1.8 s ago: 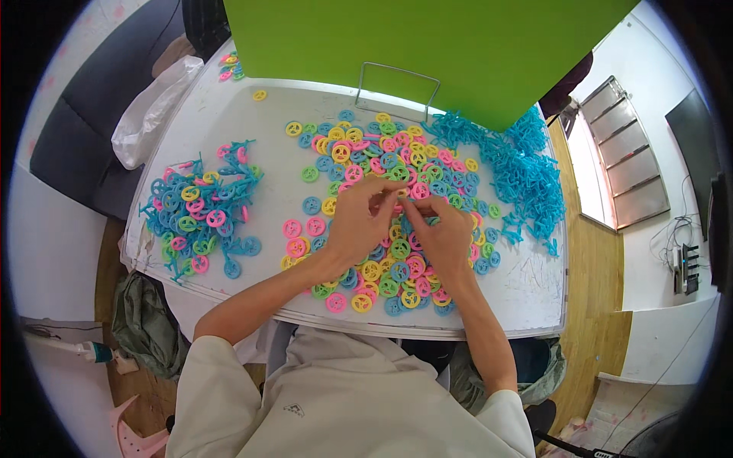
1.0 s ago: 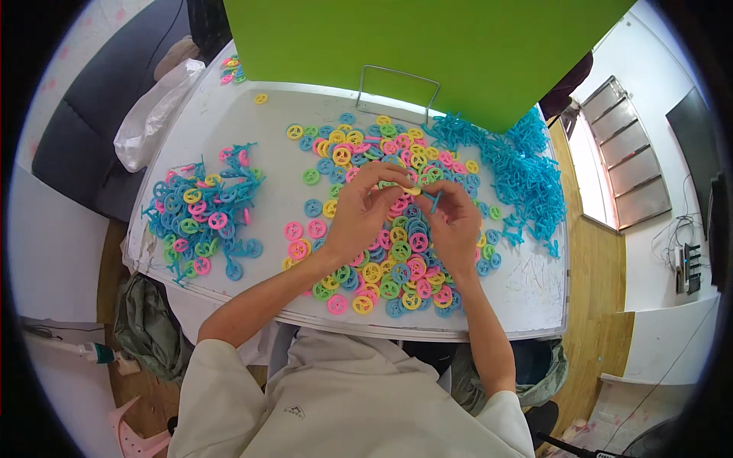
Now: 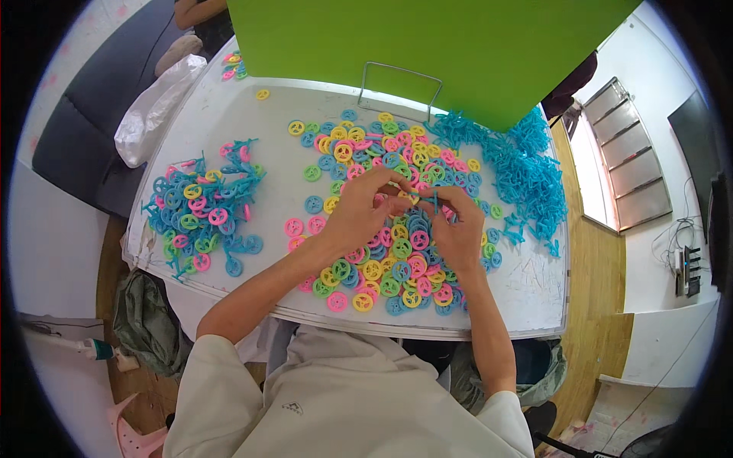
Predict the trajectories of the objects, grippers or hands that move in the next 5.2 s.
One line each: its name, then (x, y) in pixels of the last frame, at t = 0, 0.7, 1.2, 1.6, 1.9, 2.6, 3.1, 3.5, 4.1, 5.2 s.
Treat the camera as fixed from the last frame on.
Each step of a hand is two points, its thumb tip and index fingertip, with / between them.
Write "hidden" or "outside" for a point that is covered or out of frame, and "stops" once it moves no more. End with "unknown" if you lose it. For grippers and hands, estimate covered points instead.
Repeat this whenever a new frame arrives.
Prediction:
teal plastic axle frame: (433, 202) (414, 210) (419, 192) (421, 202) (412, 205) (420, 201) (422, 197) hidden hidden (290, 186)
yellow plastic wheel: (410, 198) (399, 199) hidden hidden hidden (418, 221) hidden hidden hidden (285, 201)
yellow plastic wheel: hidden hidden (342, 195) (387, 192) (388, 193) (404, 195) (403, 193) hidden hidden (273, 179)
teal plastic axle frame: hidden hidden hidden hidden hidden hidden hidden hidden (524, 232) (424, 202)
yellow plastic wheel: hidden hidden hidden hidden hidden hidden hidden (335, 209) (335, 209) (395, 184)
left hand: (404, 202)/(405, 191) (392, 192)/(393, 189) (344, 202)/(338, 190) (393, 190)/(384, 192) (391, 193)/(385, 191) (392, 191)/(410, 178) (394, 190)/(410, 176) (338, 151)/(349, 143) (321, 192)/(318, 187) (402, 182)/(402, 179)
right hand: (434, 208)/(425, 194) (420, 224)/(413, 194) (419, 202)/(424, 187) (417, 209)/(418, 192) (419, 208)/(419, 197) (421, 198)/(412, 201) (420, 199)/(422, 198) (449, 203)/(449, 193) (524, 236)/(533, 232) (408, 202)/(410, 193)

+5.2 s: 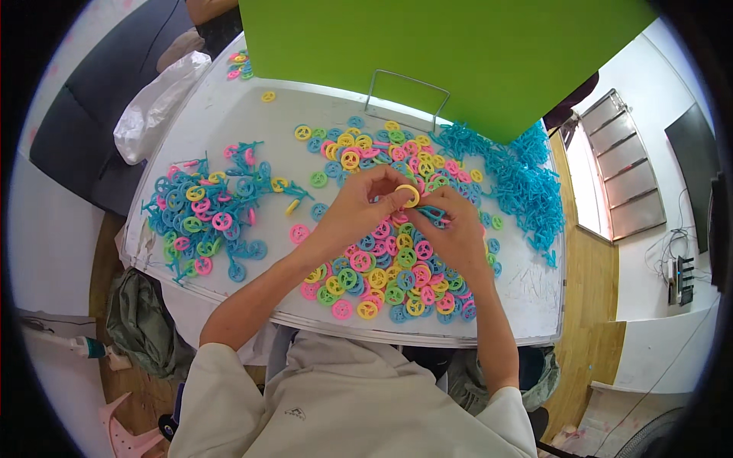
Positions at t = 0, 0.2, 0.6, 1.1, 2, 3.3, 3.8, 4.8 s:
teal plastic axle frame: (431, 213) (422, 217) (416, 202) (425, 209) (426, 204) (425, 206) (402, 204) (432, 201)
yellow plastic wheel: (407, 196) (406, 198) (396, 184) (402, 196) (410, 197) (408, 200) (395, 188) hidden
left hand: (411, 193)/(411, 190) (407, 195)/(410, 191) (388, 175)/(394, 175) (402, 193)/(404, 194) (404, 193)/(411, 184) (400, 195)/(408, 187) (389, 180)/(399, 176) (399, 189)/(397, 186)
right hand: (415, 212)/(417, 203) (416, 209)/(410, 213) (420, 212)/(424, 189) (421, 214)/(423, 203) (419, 208)/(423, 195) (416, 205)/(421, 200) (416, 217)/(412, 197) (430, 211)/(432, 205)

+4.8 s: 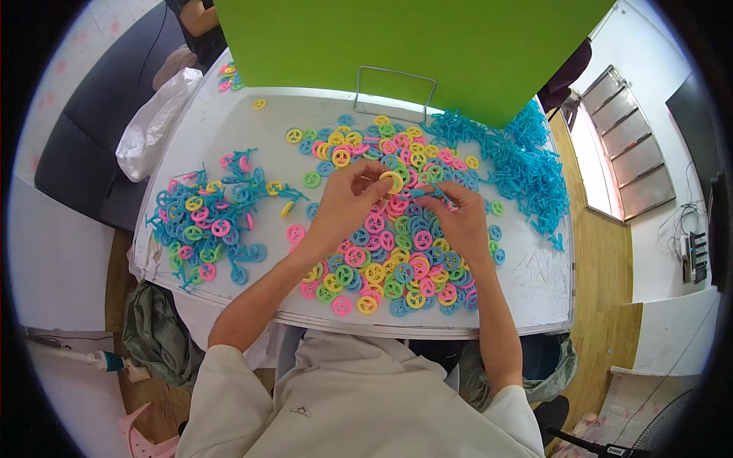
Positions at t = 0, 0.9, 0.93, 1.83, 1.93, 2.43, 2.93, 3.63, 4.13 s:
teal plastic axle frame: hidden hidden hidden hidden hidden hidden (506, 181) (426, 203) (424, 207)
left hand: (390, 182)/(389, 179) (388, 192)/(402, 182) (387, 192)/(402, 180) (394, 191)/(401, 181) (395, 190)/(403, 180) (286, 174)/(290, 166) (311, 184)/(315, 173) (402, 189)/(402, 190) (396, 197)/(394, 195)
right hand: (425, 202)/(427, 196) (414, 200)/(414, 200) (414, 199)/(413, 200) (411, 198)/(416, 195) (411, 200)/(414, 194) (513, 191)/(514, 182) (502, 182)/(506, 172) (428, 211)/(427, 200) (423, 214)/(420, 205)

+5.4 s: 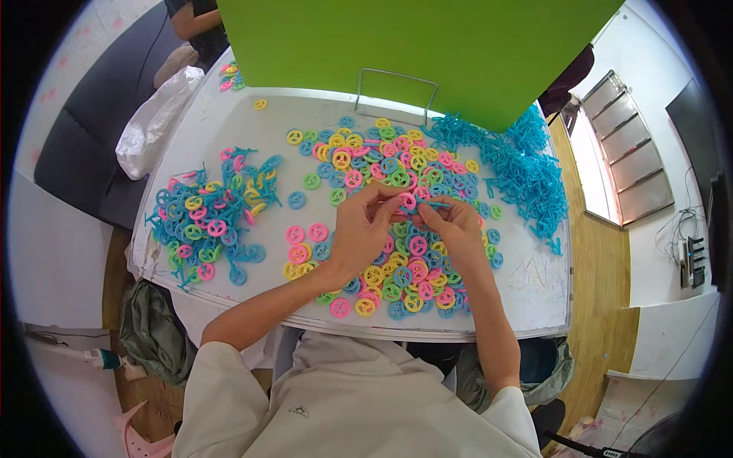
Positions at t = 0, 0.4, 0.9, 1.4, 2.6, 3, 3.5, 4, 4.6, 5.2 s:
teal plastic axle frame: (428, 205) (428, 209) (423, 202) (449, 184) (430, 199) (431, 197) (427, 198) (417, 199) stops
pink plastic wheel: (405, 203) (405, 207) (397, 204) (425, 193) (445, 215) hidden hidden hidden hidden hidden
left hand: (399, 200)/(405, 193) (396, 202)/(403, 196) (394, 196)/(401, 191) (390, 214)/(387, 197) (405, 189)/(404, 193) (409, 188)/(404, 187) (400, 190)/(397, 188) (400, 185)/(401, 182) stops
right hand: (420, 206)/(417, 205) (420, 207)/(413, 210) (415, 208)/(421, 202) (456, 185)/(449, 175) (420, 203)/(420, 188) (421, 202)/(423, 190) (413, 205)/(416, 195) (417, 206)/(422, 192) (416, 208)/(419, 198) (412, 205)/(414, 201)

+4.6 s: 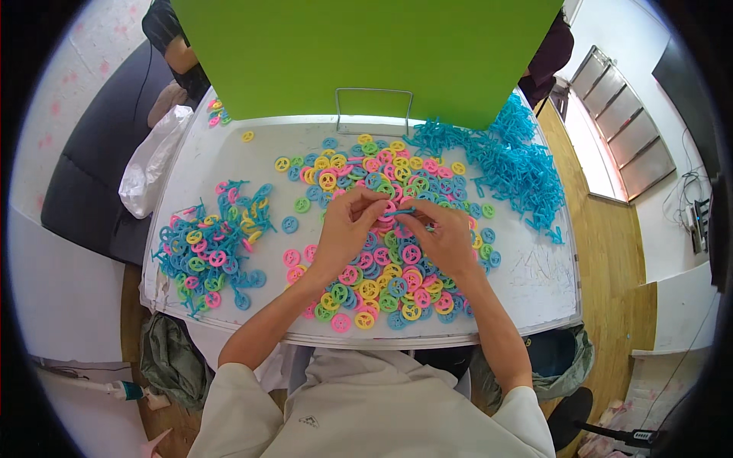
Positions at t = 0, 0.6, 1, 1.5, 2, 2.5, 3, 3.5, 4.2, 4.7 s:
teal plastic axle frame: (401, 212) (401, 210) (367, 208) hidden hidden hidden hidden hidden hidden hidden
pink plastic wheel: (387, 211) (387, 208) (360, 191) hidden hidden hidden hidden hidden hidden hidden
teal plastic axle frame: hidden hidden hidden hidden hidden (539, 185) (542, 179) (407, 213) (406, 226) (407, 208)
blue plastic wheel: (290, 224) (290, 224) (290, 224) (290, 224) (290, 224) (326, 202) (366, 210) (374, 212) (373, 214) (384, 212)
left hand: (381, 202)/(389, 192) (381, 204)/(390, 193) (348, 183)/(361, 180) (247, 207)/(254, 190) (279, 219)/(281, 204) (330, 210)/(324, 199) (369, 214)/(366, 208) (371, 200)/(374, 205) (379, 215)/(372, 211) (378, 208)/(390, 196)
right hand: (403, 219)/(405, 208) (399, 216)/(402, 212) (404, 221)/(399, 209) (522, 191)/(516, 178) (516, 199)/(517, 194) (547, 175)/(541, 177) (551, 165)/(538, 163) (405, 227)/(405, 205) (399, 232)/(398, 213) (401, 220)/(401, 199)

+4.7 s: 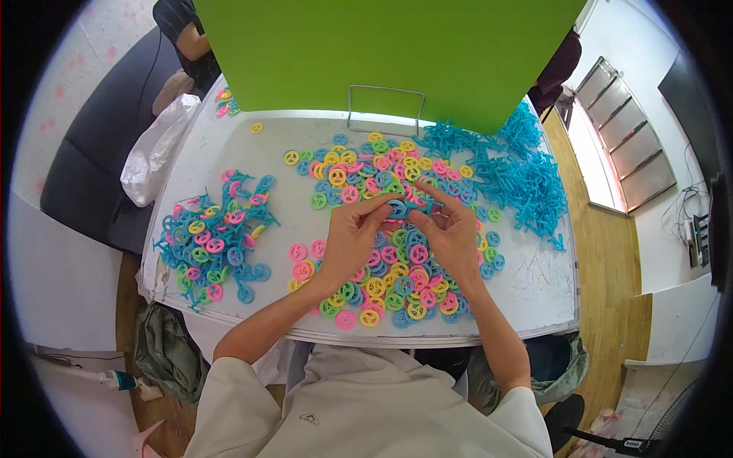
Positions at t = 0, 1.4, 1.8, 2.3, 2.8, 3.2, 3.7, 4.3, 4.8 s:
teal plastic axle frame: (417, 207) (414, 202) (456, 191) (439, 194) (420, 212) (408, 222) stops
left hand: (389, 206)/(401, 194) (394, 221)/(401, 202) (375, 237)/(379, 220) (377, 241)/(379, 226) (390, 216)/(386, 208) (385, 221)/(379, 216) (385, 225)/(381, 217) (386, 208)/(397, 193) (383, 211)/(394, 199)
right hand: (410, 219)/(411, 198) (422, 199)/(414, 191) (449, 192)/(439, 180) (431, 200)/(427, 190) (412, 221)/(410, 213) (399, 228)/(400, 220) (398, 228)/(398, 220) (406, 221)/(408, 209) (402, 220)/(404, 215)

